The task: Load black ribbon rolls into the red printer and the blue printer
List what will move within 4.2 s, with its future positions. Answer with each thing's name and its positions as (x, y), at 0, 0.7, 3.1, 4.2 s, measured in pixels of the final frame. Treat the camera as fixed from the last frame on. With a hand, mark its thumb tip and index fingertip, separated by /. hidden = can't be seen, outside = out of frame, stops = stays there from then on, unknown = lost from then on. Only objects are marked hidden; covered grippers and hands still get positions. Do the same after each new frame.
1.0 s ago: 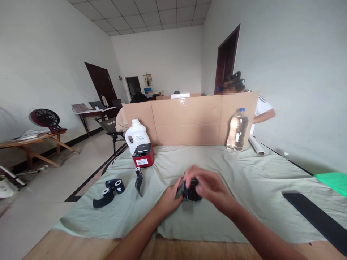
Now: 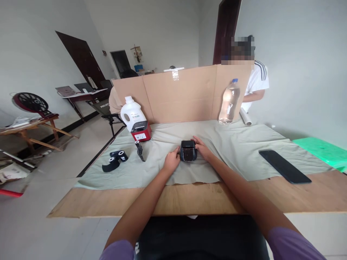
dark blue printer: (188, 151) (188, 150) (184, 143) (188, 152)
black ribbon roll: (138, 147) (138, 147) (146, 142) (188, 147)
left hand: (177, 156)/(179, 146) (177, 155)/(179, 145) (179, 154)/(179, 145) (190, 167)/(194, 154)
right hand: (195, 147)/(191, 137) (192, 137)/(192, 136) (150, 136)/(154, 133) (188, 142)/(187, 142)

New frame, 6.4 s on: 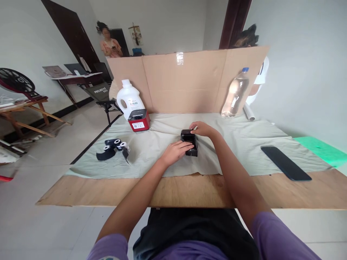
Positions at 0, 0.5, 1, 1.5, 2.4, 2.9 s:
left hand: (184, 150)/(194, 147) (185, 152)/(195, 149) (184, 149)/(183, 133) stops
right hand: (192, 132)/(190, 130) (189, 139)/(189, 132) stops

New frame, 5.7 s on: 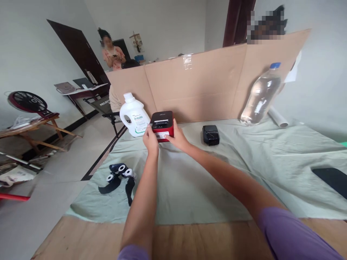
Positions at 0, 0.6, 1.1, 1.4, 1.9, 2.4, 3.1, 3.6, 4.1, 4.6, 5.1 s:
dark blue printer: (210, 135) (210, 135) (210, 135) (210, 135) (210, 132) (252, 130) (256, 134) stops
red printer with black lid: (162, 126) (206, 170) (207, 172) (207, 172) (206, 171) (206, 170) (207, 173) (205, 174) (203, 170) (203, 171) (203, 167)
thin black ribbon roll: hidden hidden hidden hidden hidden hidden hidden hidden (205, 167) (205, 167) (155, 160)
left hand: (149, 126)/(152, 124) (193, 179)/(188, 162) (195, 180)/(191, 168) (194, 180)/(190, 170) (193, 179)/(190, 170) (195, 180)/(191, 171) (203, 192)/(193, 175) (200, 195)/(189, 178) (189, 176)/(190, 172) (204, 167)/(208, 169) (154, 159)/(150, 152)

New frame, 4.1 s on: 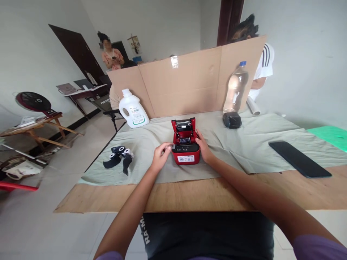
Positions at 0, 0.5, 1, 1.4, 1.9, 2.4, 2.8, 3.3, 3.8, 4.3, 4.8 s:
black ribbon roll: (127, 155) (127, 155) (127, 156) (127, 157) (126, 159) (150, 139) (177, 137) (174, 142) (183, 142) (183, 143) hidden
thin black ribbon roll: (184, 141) (185, 142) (147, 135) (141, 151) stops
left hand: (172, 147)/(174, 146) (185, 143)/(189, 145) (146, 136)/(143, 131) (141, 149)/(137, 147) (128, 153)/(128, 151) (153, 142)/(151, 136) (170, 137)/(169, 131) (172, 142)/(173, 136) (171, 141)/(172, 136) (183, 154)/(188, 150) (182, 152)/(188, 149)
right hand: (196, 138)/(196, 129) (196, 138)/(196, 129) (196, 138)/(196, 129) (196, 138)/(196, 129) (196, 138)/(196, 130) (180, 135)/(178, 127) (180, 135)/(176, 122) (176, 134)/(173, 130) (187, 139)/(184, 137) (187, 136)/(188, 138) (194, 120)/(192, 122)

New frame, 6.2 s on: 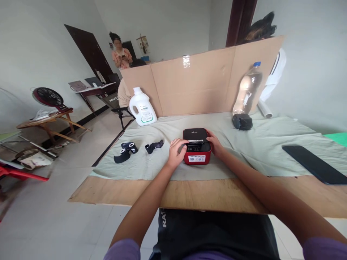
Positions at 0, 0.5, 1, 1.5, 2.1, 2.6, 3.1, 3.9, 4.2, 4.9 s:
dark blue printer: (242, 122) (242, 122) (242, 122) (242, 122) (242, 122) (242, 122) (227, 128) (196, 139) (196, 142) (196, 147)
red printer with black lid: (197, 147) (197, 147) (197, 146) (177, 126) (151, 123) stops
thin black ribbon roll: (150, 148) (150, 148) (150, 148) (150, 148) (150, 148) (150, 148) (135, 149) stops
left hand: (186, 145)/(189, 143) (184, 142)/(188, 140) (184, 144)/(185, 136) (167, 123)/(169, 119) (143, 120)/(145, 120) (151, 142)/(150, 136) (140, 147)/(134, 147) (190, 138)/(189, 134) (188, 141)/(189, 135) (187, 143)/(189, 144)
right hand: (206, 139)/(202, 130) (207, 138)/(202, 130) (209, 138)/(205, 133) (177, 137)/(180, 117) (148, 128)/(151, 115) (217, 120)/(220, 113) unknown

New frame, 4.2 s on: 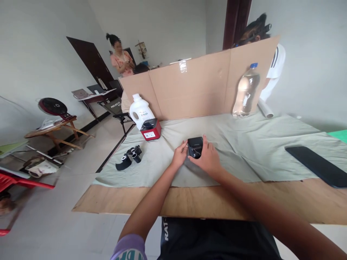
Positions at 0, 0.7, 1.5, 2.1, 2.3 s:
left hand: (187, 146)/(189, 140) (187, 148)/(189, 148) (187, 149)/(186, 151) stops
right hand: (191, 156)/(204, 136) (200, 146)/(208, 138) (204, 144)/(206, 141) (206, 145)/(206, 143) (207, 145)/(206, 143)

